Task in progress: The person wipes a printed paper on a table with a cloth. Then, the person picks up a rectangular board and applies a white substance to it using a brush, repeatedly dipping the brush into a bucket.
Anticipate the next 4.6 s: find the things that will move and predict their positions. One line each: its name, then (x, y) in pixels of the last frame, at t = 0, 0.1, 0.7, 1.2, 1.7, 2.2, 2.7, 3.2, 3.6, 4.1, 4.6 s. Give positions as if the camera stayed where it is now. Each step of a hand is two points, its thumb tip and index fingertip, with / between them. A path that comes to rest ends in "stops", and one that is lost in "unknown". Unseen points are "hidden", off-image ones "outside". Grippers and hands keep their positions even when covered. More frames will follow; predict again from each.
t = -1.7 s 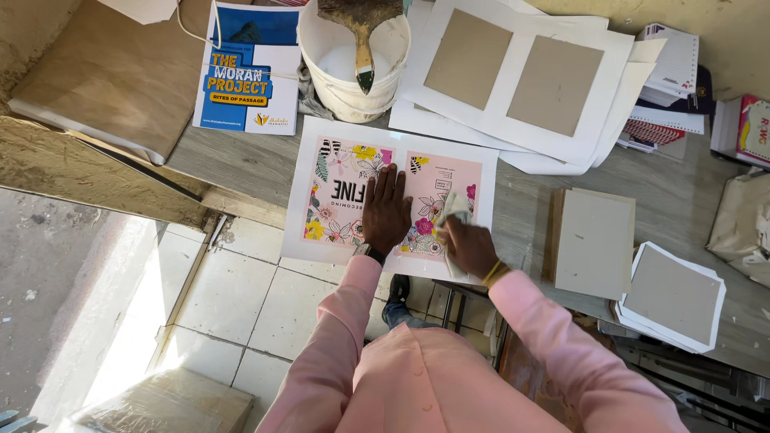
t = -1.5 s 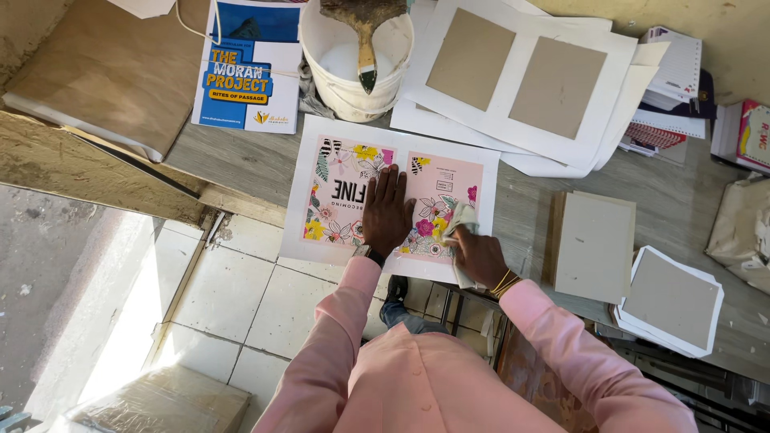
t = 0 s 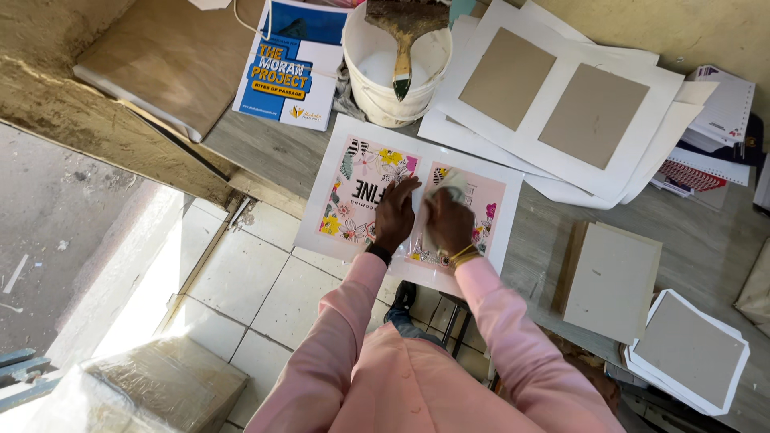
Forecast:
pink floral printed sheet with white back: (409, 204) (410, 204) (406, 209) (404, 209) (399, 233) (547, 182) (589, 148) stops
grey-green wiping cloth: (450, 192) (424, 219) (512, 163) (502, 32) stops
rectangular grey board: (612, 281) (612, 281) (612, 281) (612, 281) (612, 281) (612, 281) (597, 277) (598, 285) (598, 284) (610, 275) (535, 252)
left hand: (413, 190)/(429, 179) (409, 188)/(424, 176) (404, 293)/(404, 287) (409, 271)/(411, 279) (430, 311)/(428, 295) (490, 335)/(486, 283) (500, 308)/(501, 288) (499, 298)/(501, 285) (503, 321)/(506, 309) (473, 346)/(481, 333) (414, 347)/(398, 297)
right hand: (420, 208)/(435, 204) (410, 243)/(418, 234) (565, 230)/(552, 208) (434, 334)/(437, 325) (448, 316)/(448, 284) (608, 236)/(627, 197) (612, 263)/(632, 237) (627, 260)/(647, 257) (554, 325)/(599, 258) (586, 329)/(587, 279) (598, 256)/(606, 282)

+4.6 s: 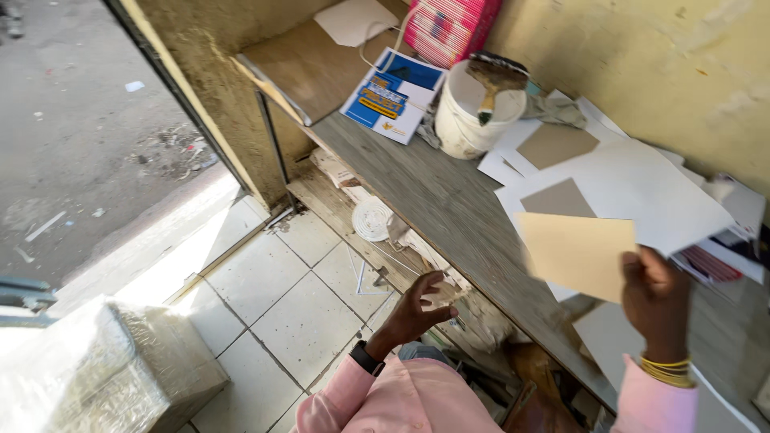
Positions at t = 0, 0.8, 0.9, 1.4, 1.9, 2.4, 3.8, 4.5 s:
rectangular grey board: (577, 254) (333, 224) (334, 221) (328, 227) (349, 229) (352, 230) (367, 227) (379, 226)
wide wooden-handled brush: (493, 82) (499, 74) (498, 74) (490, 62) (499, 76) (491, 89) (492, 93) (510, 101)
left hand: (456, 318)/(445, 281) (326, 271)/(325, 257) (333, 269)/(328, 254) (344, 275)/(327, 260) (342, 271)/(333, 256) (336, 269)/(335, 258) (345, 263)/(349, 254) (353, 257)/(358, 247)
right hand: (631, 264)/(636, 288) (488, 109)/(461, 104) (487, 110)/(461, 106) (517, 89)/(500, 80) (511, 60)/(513, 66) (491, 93)/(487, 91) (492, 95)/(493, 89) (520, 105)/(514, 97)

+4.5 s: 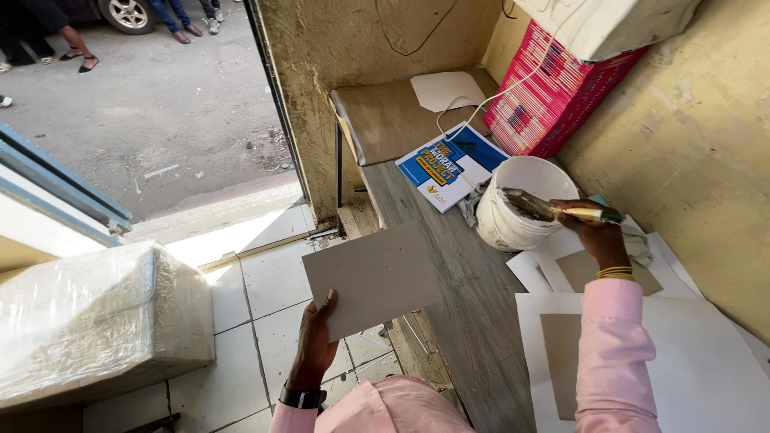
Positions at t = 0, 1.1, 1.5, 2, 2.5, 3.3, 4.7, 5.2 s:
rectangular grey board: (372, 280) (380, 289) (370, 267) (332, 265) (306, 229) (296, 234) (296, 215) (249, 199)
wide wooden-handled brush: (553, 210) (587, 169) (497, 193) (380, 259) (372, 284) (385, 234) (374, 228) (390, 285)
left hand: (333, 299)/(345, 291) (332, 314)/(339, 304) (313, 278)/(343, 266) (290, 267)/(323, 263) (251, 244)/(272, 246) (247, 260)/(269, 259) (253, 271)/(266, 244) (201, 278)/(213, 241)
right hand: (555, 218)/(553, 208) (626, 189)/(615, 192) (527, 200)/(526, 191) (389, 288)/(381, 280) (375, 306)/(356, 311) (403, 277)/(376, 260) (371, 259)/(359, 259) (394, 304)/(390, 281)

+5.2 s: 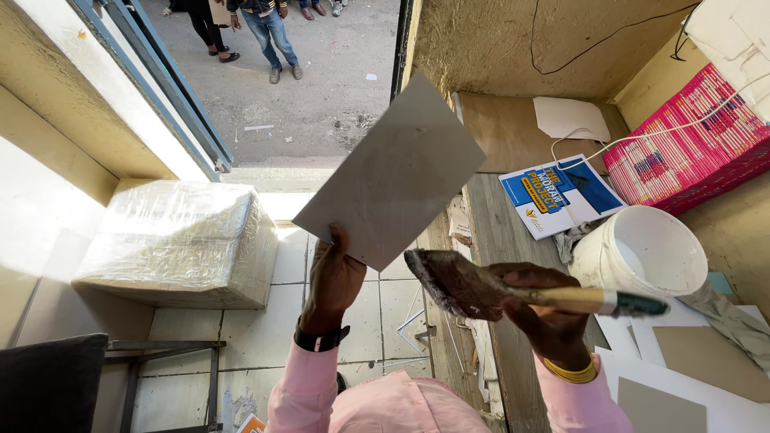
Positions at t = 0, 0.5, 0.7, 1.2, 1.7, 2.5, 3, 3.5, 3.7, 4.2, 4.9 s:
rectangular grey board: (390, 174) (417, 229) (396, 202) (430, 226) (436, 248) (441, 243) (428, 239) (434, 244) (438, 251) (457, 245) (409, 225)
wide wooden-handled brush: (511, 292) (555, 209) (509, 241) (565, 195) (543, 215) (656, 245) (716, 242) (690, 265) (710, 258) (701, 251) (510, 271)
left hand: (334, 231)/(346, 203) (374, 247)/(396, 251) (351, 230)/(376, 235) (385, 252)/(402, 241) (408, 257)/(424, 249) (396, 249)/(406, 241) (384, 245)/(388, 235) (381, 236)/(396, 231) (385, 242)/(399, 241) (396, 239)/(425, 239) (353, 236)/(378, 243)
right hand: (510, 311)/(513, 289) (558, 217)/(580, 216) (518, 247)/(534, 243) (569, 199)/(582, 195) (550, 219)/(559, 210) (642, 246)/(646, 239) (711, 245)/(720, 236) (685, 269)/(694, 259) (734, 264)/(737, 255) (725, 279)/(738, 262) (514, 304)/(498, 301)

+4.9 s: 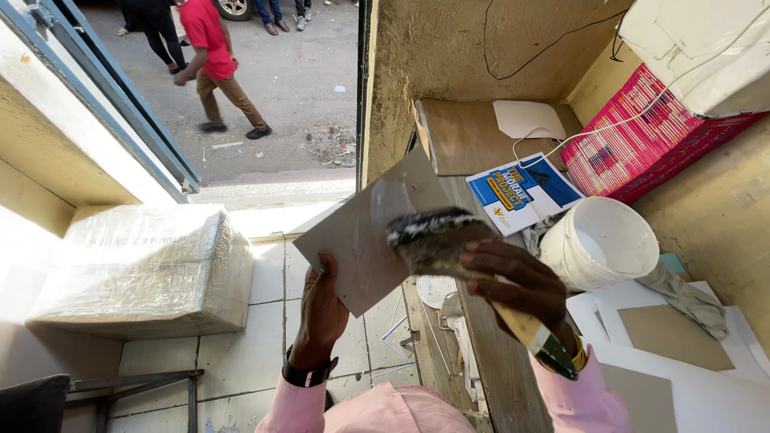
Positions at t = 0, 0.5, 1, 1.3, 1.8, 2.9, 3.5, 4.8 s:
rectangular grey board: (375, 231) (373, 225) (399, 259) (379, 228) (394, 261) (378, 229) (365, 231) (361, 242)
wide wooden-handled brush: (472, 267) (454, 299) (533, 200) (459, 258) (541, 190) (466, 258) (507, 227) (544, 185)
left hand: (320, 247)/(346, 251) (318, 254)/(334, 230) (350, 267)/(372, 277) (316, 240)/(341, 248) (336, 271)/(357, 265) (316, 245)/(342, 250) (312, 245)/(338, 250) (293, 263)/(317, 239)
right hand: (478, 299)/(463, 297) (450, 326)/(448, 314) (536, 203)/(545, 202) (455, 262)/(464, 251) (556, 196)/(566, 191) (475, 257)/(480, 251) (520, 228)/(528, 225) (544, 207)/(558, 204)

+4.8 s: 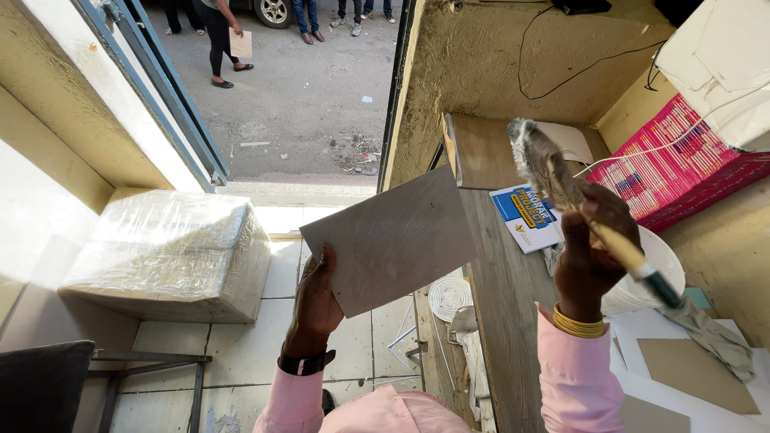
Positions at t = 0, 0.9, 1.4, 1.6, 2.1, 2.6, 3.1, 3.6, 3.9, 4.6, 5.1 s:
rectangular grey board: (390, 241) (374, 223) (380, 247) (347, 219) (388, 233) (366, 216) (371, 212) (360, 221) (341, 206) (351, 217) (356, 232)
wide wooden-handled brush: (577, 198) (574, 264) (545, 238) (559, 268) (534, 204) (533, 217) (582, 192) (495, 201) (493, 205) (452, 228) (495, 182)
left hand: (324, 253)/(347, 234) (301, 239)/(320, 223) (302, 250)/(321, 236) (275, 249)/(286, 228) (329, 249)/(347, 241) (306, 253)/(323, 229) (306, 255)/(322, 229) (304, 246)/(319, 240) (290, 243)/(304, 236) (297, 246)/(314, 245) (296, 250)/(315, 256)
right hand: (576, 220)/(590, 218) (571, 293)/(573, 289) (560, 265)/(561, 259) (567, 289)/(565, 281) (557, 217)/(575, 206) (552, 230)/(570, 215) (592, 206)/(624, 207) (497, 205)/(514, 203) (491, 213)/(506, 208) (451, 232)/(467, 226) (495, 188)/(506, 188)

